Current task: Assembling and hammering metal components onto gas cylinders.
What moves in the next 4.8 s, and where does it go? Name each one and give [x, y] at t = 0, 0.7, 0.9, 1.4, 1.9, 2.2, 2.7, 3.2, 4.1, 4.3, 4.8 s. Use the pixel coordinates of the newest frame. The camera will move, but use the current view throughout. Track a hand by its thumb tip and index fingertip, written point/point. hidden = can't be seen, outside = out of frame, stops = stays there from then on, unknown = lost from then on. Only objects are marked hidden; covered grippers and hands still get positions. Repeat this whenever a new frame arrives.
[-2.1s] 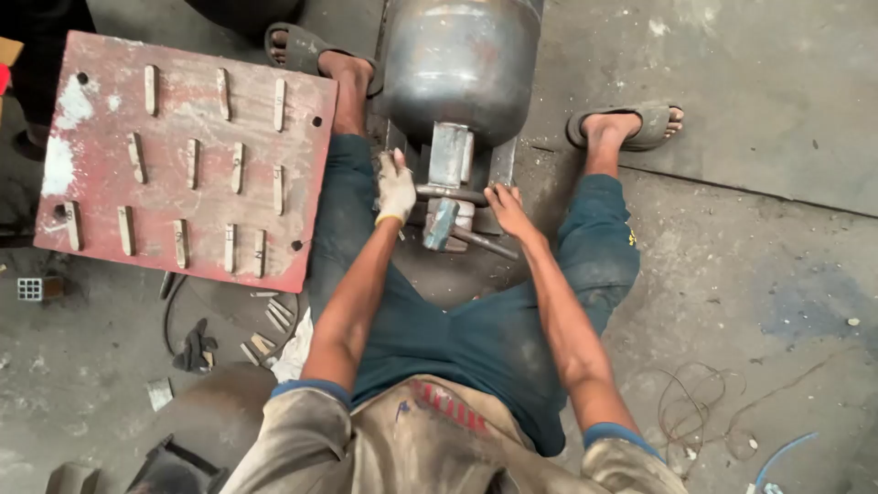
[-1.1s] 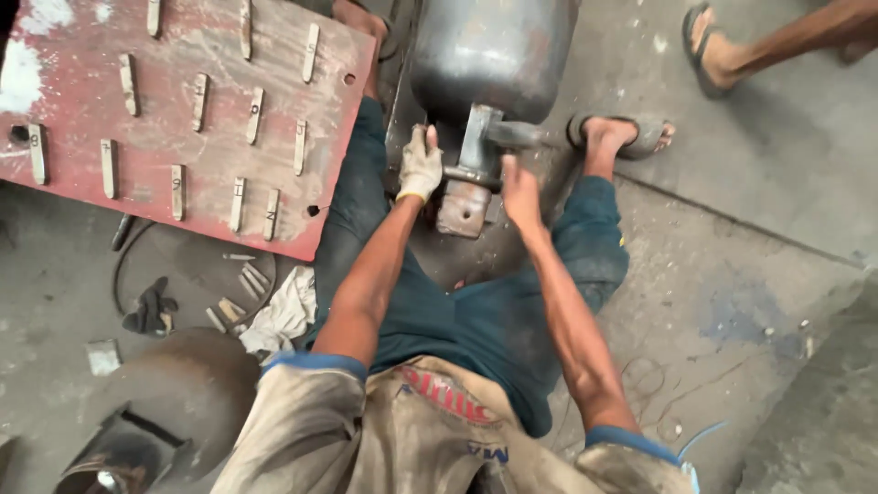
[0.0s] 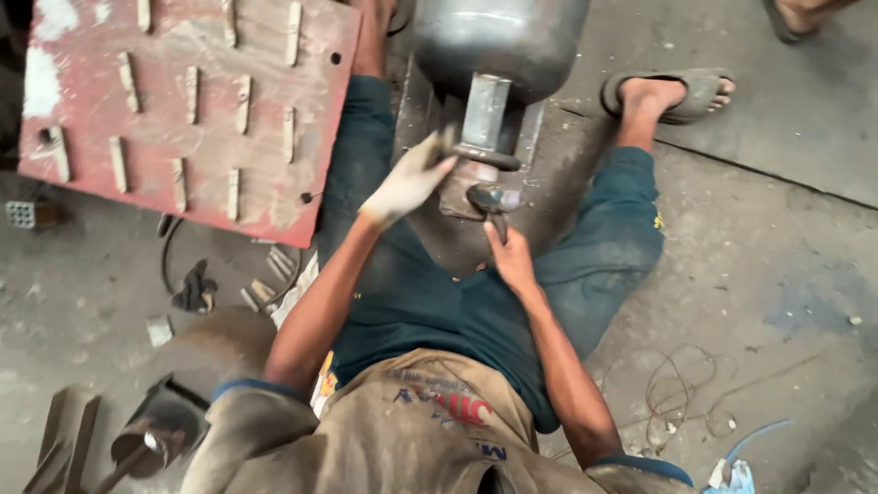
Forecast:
short sledge hammer: [494, 206] [691, 100] [606, 116] [483, 195] [484, 200] [482, 205] [491, 193] [637, 104] [486, 201] [495, 216] [477, 220]
steel stamp punch marked 2: [447, 140] [504, 106] [508, 105] [390, 130] [282, 193] stops
steel stamp punch marked H: [233, 193] [233, 193] [233, 193] [233, 193] [233, 193] [239, 170] [504, 98] [509, 98] [297, 145] [247, 182] [243, 211]
left hand: [453, 159]/[457, 139] [492, 120]/[503, 108] [495, 117]/[506, 103] [399, 140]/[391, 122] [257, 189]/[233, 171] [240, 192]/[226, 180] [494, 111]/[501, 86] [491, 113]/[505, 94] [301, 167]/[290, 147] [251, 196]/[238, 179] [397, 104]/[392, 103]
right hand: [488, 226]/[492, 241] [650, 165]/[638, 152] [597, 130]/[582, 127] [480, 212]/[484, 217] [478, 217]/[484, 223] [478, 220]/[483, 222] [490, 212]/[489, 231] [605, 149]/[597, 165] [482, 219]/[488, 227] [493, 233]/[495, 235] [477, 236]/[477, 236]

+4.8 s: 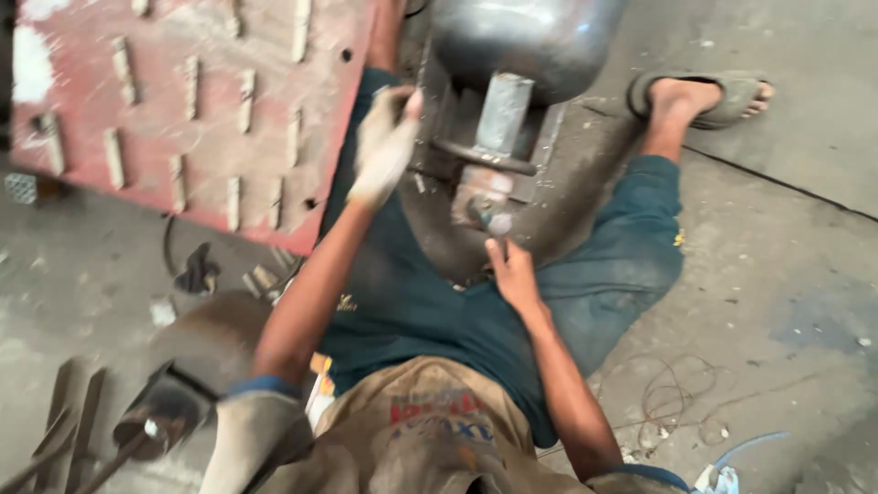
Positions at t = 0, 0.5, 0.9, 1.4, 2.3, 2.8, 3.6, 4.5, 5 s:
short sledge hammer: [492, 222] [490, 252] [504, 245] [701, 164] [515, 237] [519, 232] [590, 164] [524, 224] [515, 226]
steel gas cylinder marked 203: [524, 38] [531, 40] [549, 32] [548, 45] [558, 65] stops
steel stamp punch marked 5: [300, 29] [300, 29] [300, 29] [300, 29] [328, 36] [560, 124] [527, 127] [312, 71] [312, 71]
steel stamp punch: [232, 16] [232, 16] [232, 16] [232, 16] [232, 16] [232, 16] [232, 16] [257, 15] [552, 144]
left hand: [415, 98]/[410, 93] [436, 99]/[467, 135] [439, 106]/[443, 113] [482, 116]/[480, 115] [320, 36]/[310, 17] [540, 118]/[544, 103] [519, 130]/[531, 112] [274, 18]/outside [522, 136]/[537, 114]
right hand: [491, 243]/[491, 240] [486, 265]/[490, 270] [502, 266]/[502, 262] [665, 191]/[636, 174] [508, 256]/[505, 257] [513, 252]/[510, 262] [562, 182]/[557, 192] [517, 243]/[523, 254] [510, 248]/[511, 250]

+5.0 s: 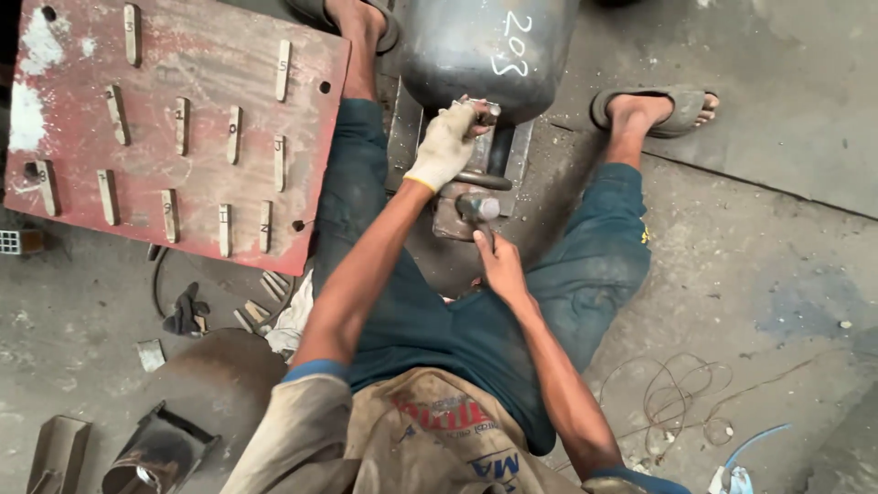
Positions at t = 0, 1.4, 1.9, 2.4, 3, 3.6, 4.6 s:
short sledge hammer: [479, 214] [488, 208] [491, 224] [477, 216] [769, 175] [518, 206] [497, 201]
steel stamp punch: [487, 113] [185, 24] [196, 66] stops
steel stamp punch: [132, 34] [132, 34] [159, 23] [481, 115] [473, 127] [453, 133] [460, 133]
left hand: [472, 129]/[482, 108] [223, 37]/[202, 15] [161, 18]/[147, 18] [474, 124]/[478, 105] [462, 132]/[472, 122] [452, 142]/[459, 121] [459, 142]/[465, 121]
right hand: [477, 234]/[479, 238] [486, 229]/[492, 231] [488, 241]/[498, 249] [476, 233]/[479, 242] [712, 244]/[664, 210] [509, 231]/[504, 243] [488, 225]/[492, 228]

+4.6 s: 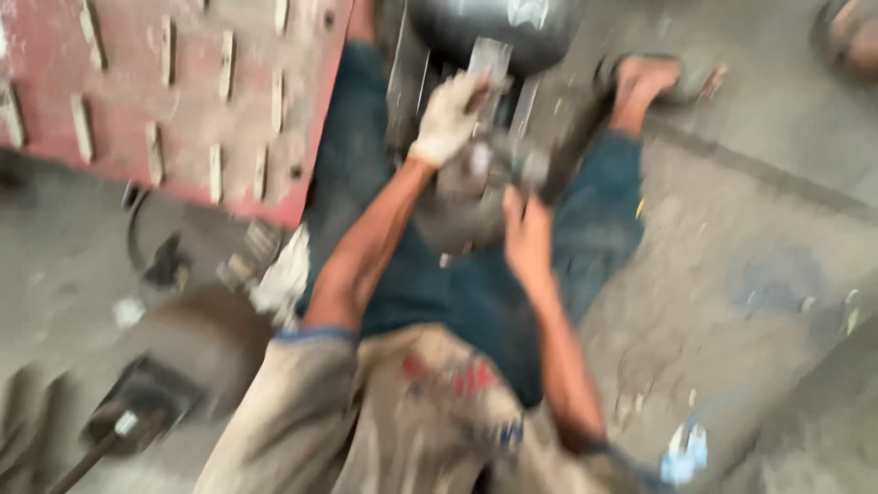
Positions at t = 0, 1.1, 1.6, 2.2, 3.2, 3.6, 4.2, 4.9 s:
short sledge hammer: [519, 167] [514, 183] [500, 191] [492, 195] [570, 113] [508, 177] [514, 188] [487, 195]
steel stamp punch: [487, 91] outside stops
steel stamp punch: [93, 34] hidden [109, 49] [465, 79] [506, 102] [441, 87] [97, 38] [115, 77]
steel stamp punch marked 0: [226, 65] [226, 65] [226, 65] [226, 65] [226, 65] [226, 65] [226, 65] [398, 94]
left hand: [480, 101]/[489, 79] [184, 30]/[144, 12] [118, 68]/[95, 55] [445, 78]/[450, 56] [484, 109]/[505, 86] [427, 103]/[431, 80] [126, 55]/[77, 29] [384, 101]/[382, 79]
right hand: [509, 191]/[511, 195] [507, 205]/[508, 213] [498, 209]/[502, 210] [488, 214]/[490, 215] [544, 140]/[544, 155] [507, 202]/[505, 215] [508, 210]/[507, 231] [486, 218]/[483, 224]

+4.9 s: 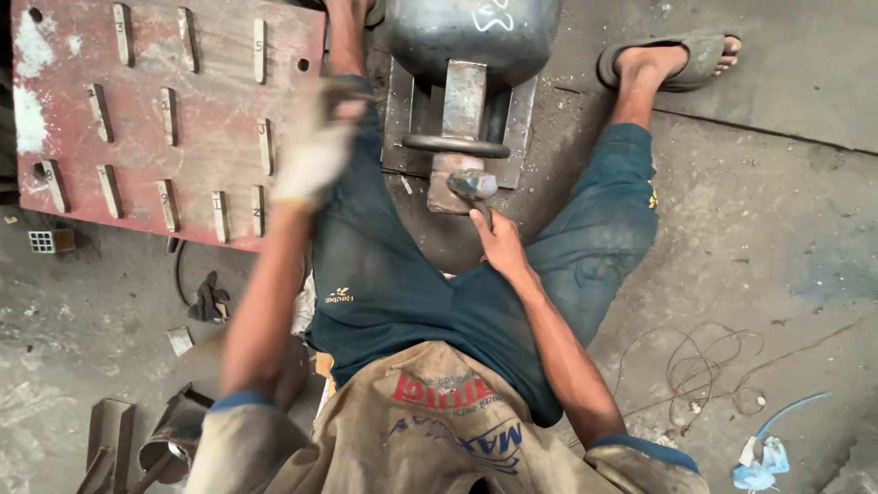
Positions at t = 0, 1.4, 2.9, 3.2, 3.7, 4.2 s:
short sledge hammer: [473, 189] [522, 167] [481, 196] [486, 194] [817, 173] [503, 201]
steel stamp punch marked 0: [350, 99] [457, 101] [233, 135] stops
steel stamp punch marked 3: [265, 147] [265, 147] [449, 97] [493, 111] [494, 121] [439, 120]
left hand: [350, 109]/[345, 89] [453, 111]/[457, 91] [448, 117]/[448, 99] [478, 130]/[494, 108] [477, 134]/[493, 115] [442, 137]/[438, 113]
right hand: [473, 212]/[475, 218] [514, 182]/[514, 200] [481, 216]/[482, 218] [485, 214]/[485, 218] [735, 196]/[684, 163] [505, 212]/[513, 215]

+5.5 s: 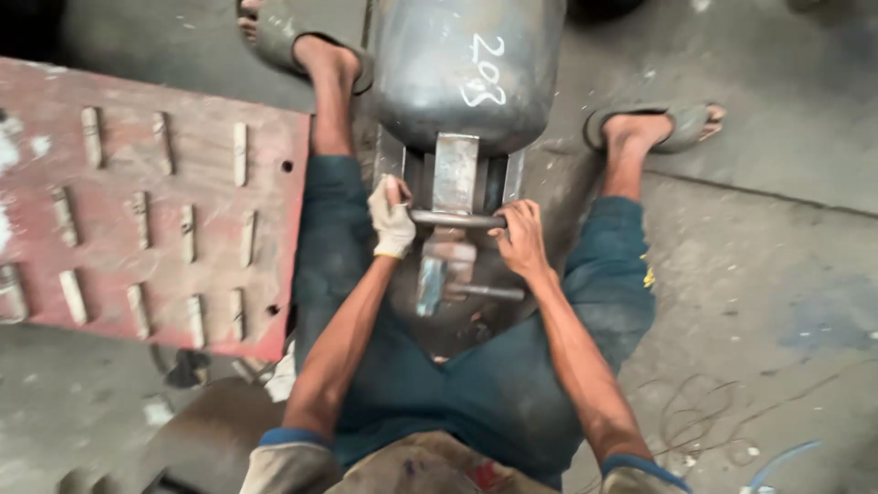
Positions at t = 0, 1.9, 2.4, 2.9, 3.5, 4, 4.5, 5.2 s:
short sledge hammer: [444, 287] [444, 287] [444, 287] [444, 287] [444, 287] [444, 287] [444, 287] [426, 209]
steel gas cylinder marked 203: [466, 66] outside outside outside outside outside hidden hidden
plain steel gas cylinder: hidden hidden hidden outside outside outside [456, 39] [453, 48]
left hand: [392, 175]/[405, 193] [355, 141]/[366, 138] [346, 58]/[348, 44] outside [537, 40]/[512, 37] [399, 43]/[398, 46] [384, 111]/[398, 122] [393, 120]/[405, 129]

